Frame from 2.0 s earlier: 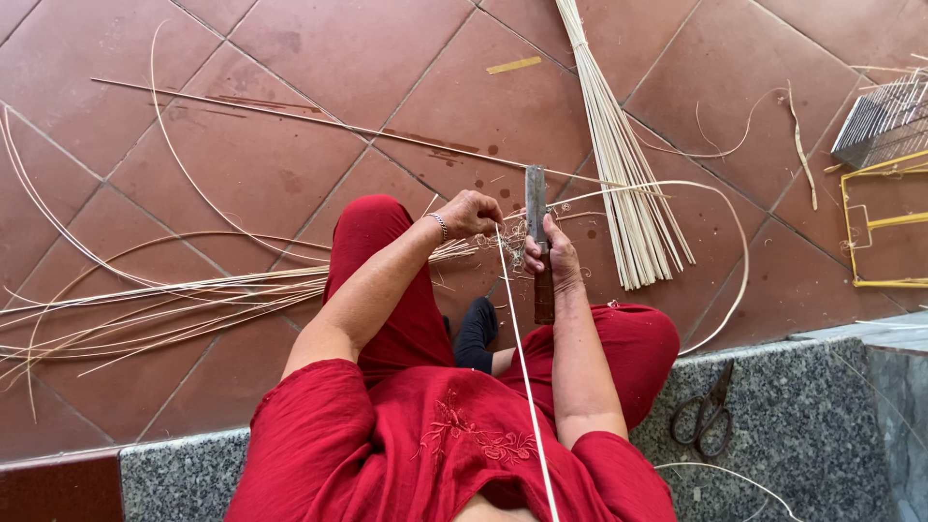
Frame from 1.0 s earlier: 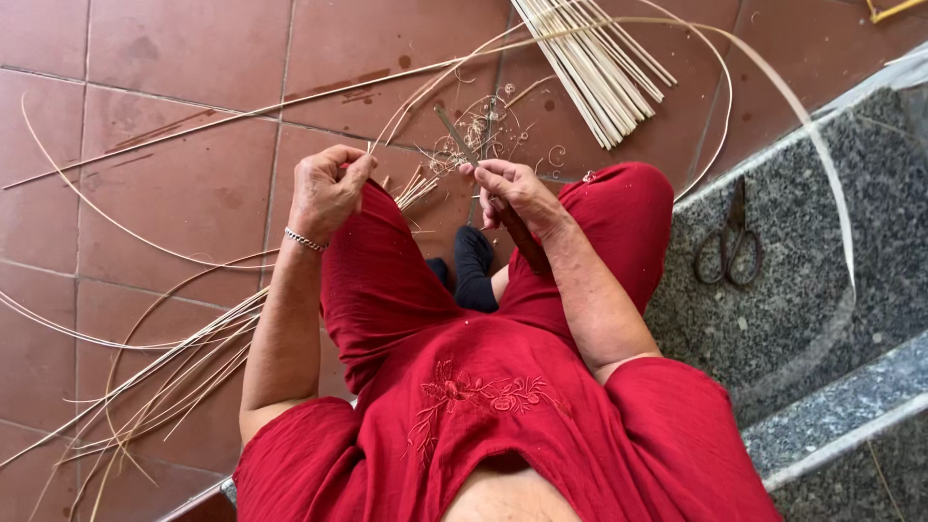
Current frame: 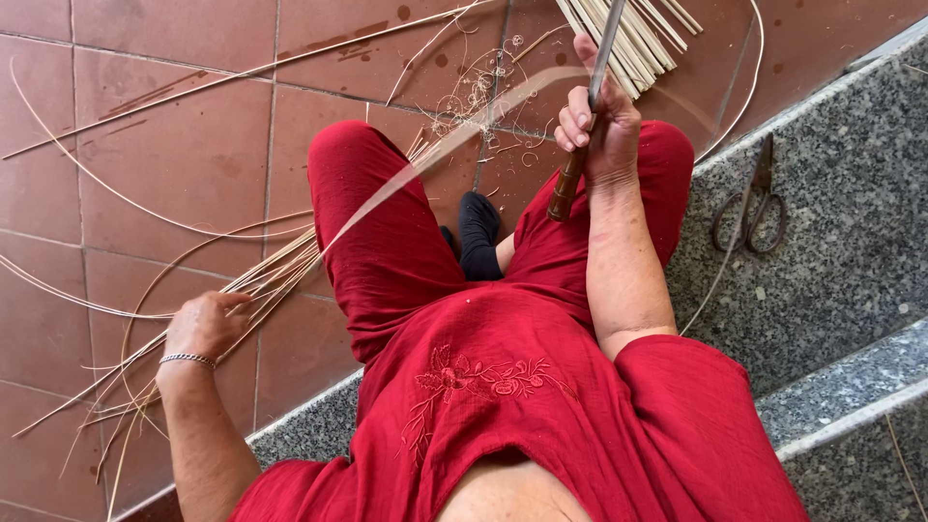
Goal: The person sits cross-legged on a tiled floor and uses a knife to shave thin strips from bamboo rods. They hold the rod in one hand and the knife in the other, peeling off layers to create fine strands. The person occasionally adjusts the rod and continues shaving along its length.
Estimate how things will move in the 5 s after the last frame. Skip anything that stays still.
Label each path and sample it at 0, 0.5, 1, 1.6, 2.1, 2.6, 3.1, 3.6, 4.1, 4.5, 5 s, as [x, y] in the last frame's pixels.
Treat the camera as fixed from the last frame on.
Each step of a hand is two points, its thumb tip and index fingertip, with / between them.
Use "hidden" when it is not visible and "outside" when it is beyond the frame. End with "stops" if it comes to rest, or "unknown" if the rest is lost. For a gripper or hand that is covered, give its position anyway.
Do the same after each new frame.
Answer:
knife with wooden handle: [592, 109] [576, 113] [522, 134] [474, 182] [475, 178] [506, 148] [464, 184] [499, 163] [508, 157] [577, 112] [497, 166]
thin flexible bamboo strip: [508, 99] [633, 104] outside [493, 85] [492, 100] [479, 142] [482, 111] [479, 139] [474, 141] [465, 139] [463, 154]
left hand: [250, 314]/[249, 298] [494, 98]/[479, 56] [419, 52]/[435, 49] [424, 189]/[434, 183] [407, 233]/[413, 226] [359, 274]/[368, 267] [423, 210]/[414, 183] [426, 202]/[433, 200] [421, 208]/[433, 210] [398, 210]/[409, 205] [399, 220]/[402, 206]
right hand: [613, 74]/[578, 39] [580, 96]/[573, 52] [517, 124]/[504, 98] [473, 178]/[456, 145] [475, 173]/[468, 152] [507, 138]/[497, 115] [463, 183]/[458, 155] [503, 160]/[478, 108] [514, 148]/[501, 91] [570, 99]/[599, 52] [496, 156]/[475, 122]

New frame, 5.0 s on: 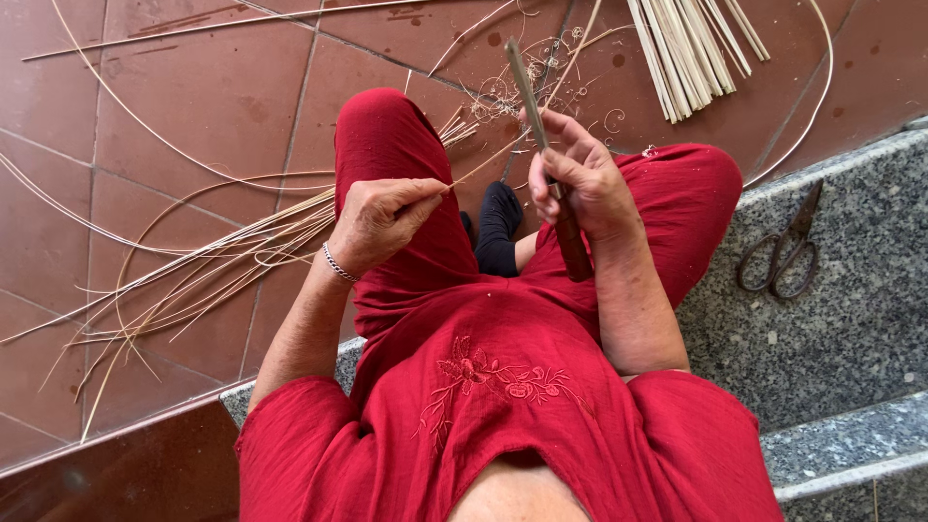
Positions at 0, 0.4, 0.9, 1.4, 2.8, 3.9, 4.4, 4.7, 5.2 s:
knife with wooden handle: [547, 160] [503, 186] [542, 153] [512, 173] [617, 130] [487, 155] [536, 117] [647, 100] [654, 133]
thin flexible bamboo strip: [515, 142] [516, 128] [500, 158] [486, 166] [426, 195] [132, 272] [281, 273] [283, 253] [276, 252]
left hand: [438, 201]/[443, 187] [483, 172]/[486, 149] [461, 191]/[468, 187] [489, 168]/[494, 154] [395, 207]/[405, 206] [79, 300]/[75, 310] [287, 275]/[283, 276] [302, 255]/[290, 239] [369, 159]/[367, 161]
right hand: [550, 149]/[530, 110] [502, 184]/[495, 144] [544, 153]/[541, 125] [510, 177]/[514, 144] [625, 140]/[620, 94] [486, 124]/[465, 99] [547, 76]/[518, 76] [666, 59]/[631, 57] [666, 102]/[635, 90]

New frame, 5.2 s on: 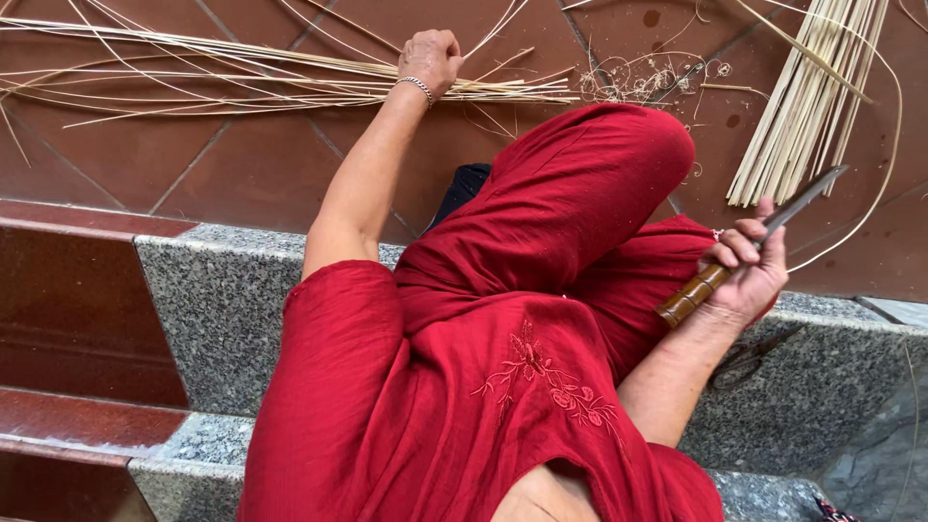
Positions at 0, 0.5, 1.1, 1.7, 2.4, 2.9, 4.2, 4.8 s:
knife with wooden handle: [754, 244] [727, 234] [726, 232] [668, 196] [522, 115] [524, 108] [824, 237] [685, 251]
thin flexible bamboo strip: [290, 87] [297, 91] [298, 96] [278, 138] [209, 158] [167, 156] [248, 136] [356, 197]
thin flexible bamboo strip: [898, 90] [898, 90] [898, 90] [898, 90] [898, 90] [898, 90] [898, 90] outside
left hand: [458, 59]/[454, 58] [462, 46]/[458, 49] [461, 70]/[460, 73] [465, 77]/[461, 80] [472, 117]/[467, 114] [465, 134]/[461, 103] [456, 96]/[462, 86] [567, 58]/[591, 13]
right hand: [784, 227]/[768, 200] [757, 214]/[745, 189] [757, 210]/[745, 187] [692, 187]/[663, 135] [484, 103]/[519, 64] [483, 101]/[517, 65] [837, 210]/[836, 185] [720, 230]/[715, 206]

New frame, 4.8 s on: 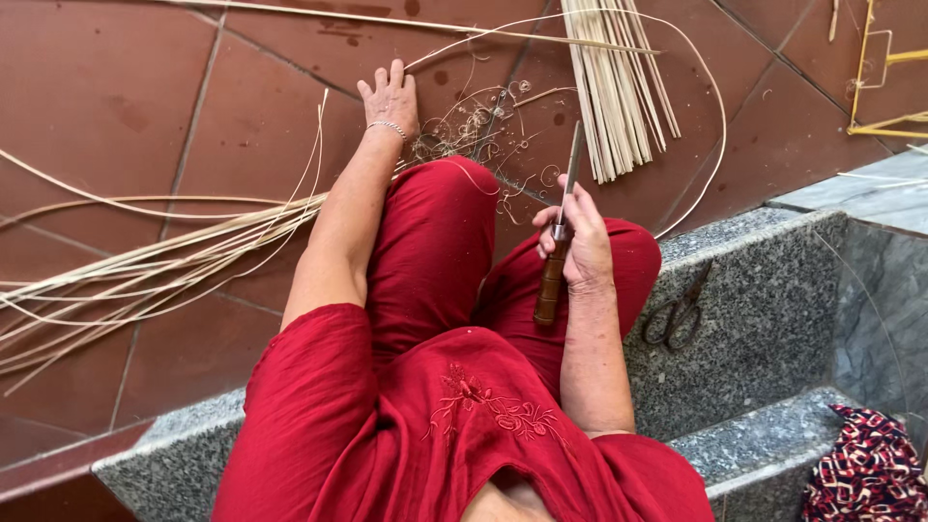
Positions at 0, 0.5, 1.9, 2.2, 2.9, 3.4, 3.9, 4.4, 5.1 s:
knife with wooden handle: [561, 225] [576, 219] [521, 238] [527, 236] [546, 225] [553, 220] [576, 207] [553, 204] [546, 215]
thin flexible bamboo strip: [716, 94] [779, 63] [704, 137] [684, 145] [710, 164] [741, 193] [713, 207] [625, 177] [565, 222]
left hand: [408, 120]/[407, 79] [465, 132]/[475, 109] [494, 224]/[494, 217] [464, 244]/[465, 238] [389, 279]/[393, 272] [316, 290]/[321, 281] [240, 286]/[245, 276] [281, 232]/[280, 196] [458, 243]/[450, 240]
right hand: [575, 196]/[564, 178] [590, 201]/[578, 156] [524, 238]/[518, 205] [529, 235]/[523, 215] [548, 223]/[544, 202] [557, 216]/[553, 198] [581, 203]/[577, 186] [551, 199]/[555, 183] [548, 213]/[550, 195]

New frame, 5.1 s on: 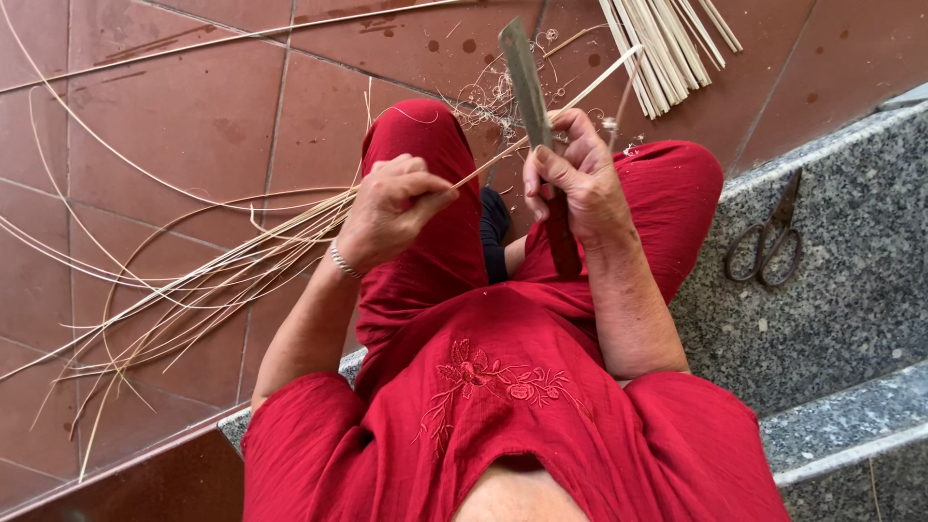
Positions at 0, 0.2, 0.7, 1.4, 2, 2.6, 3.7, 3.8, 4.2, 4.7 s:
knife with wooden handle: [542, 149] [566, 135] [593, 120] [607, 117] [525, 164] [582, 141] [703, 126] [729, 129] [631, 146] [527, 181]
thin flexible bamboo strip: [522, 142] [493, 164] [433, 191] [389, 185] [503, 161] [445, 197] [350, 187] [346, 174] [399, 133] [482, 160]
left hand: [455, 198]/[448, 196] [422, 219]/[416, 216] [342, 248]/[338, 238] [276, 242]/[273, 231] [492, 177]/[491, 162] [415, 213]/[421, 211] [345, 196]/[349, 193] [349, 180]/[351, 175] [407, 126]/[402, 126] [482, 163]/[483, 162]
right hand: [542, 147]/[544, 128] [568, 135]/[567, 115] [594, 125]/[592, 101] [609, 119]/[609, 102] [519, 164]/[526, 146] [582, 145]/[588, 121] [729, 96]/[714, 80] [760, 96]/[745, 66] [636, 136]/[640, 83] [526, 169]/[518, 140]

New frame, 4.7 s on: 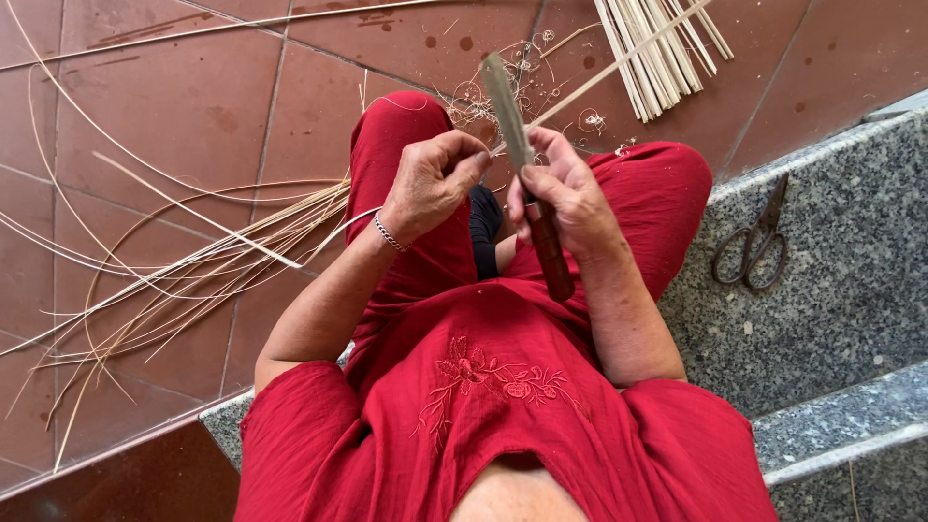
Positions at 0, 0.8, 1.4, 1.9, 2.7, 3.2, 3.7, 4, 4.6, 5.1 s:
knife with wooden handle: [528, 177] [574, 148] [646, 128] [709, 120] [635, 140] [635, 148] [650, 149] [646, 160] [627, 163] [623, 165]
thin flexible bamboo strip: [486, 154] [457, 191] [404, 207] [260, 169] [162, 337] [184, 348] [198, 337] stops
left hand: [483, 158]/[484, 156] [427, 200]/[429, 197] [366, 212]/[365, 204] [243, 178]/[245, 178] [222, 286]/[216, 286] [318, 266]/[316, 254] [365, 165]/[351, 146] [417, 98]/[406, 75] [436, 65]/[432, 31] [502, 40]/[508, 14]
right hand: [527, 165]/[519, 136] [580, 140]/[577, 122] [659, 112]/[648, 97] [732, 81]/[718, 71] [641, 87]/[622, 93] [637, 92]/[616, 94] [651, 106]/[667, 77] [661, 120]/[641, 103] [656, 125]/[626, 104] [643, 126]/[620, 104]

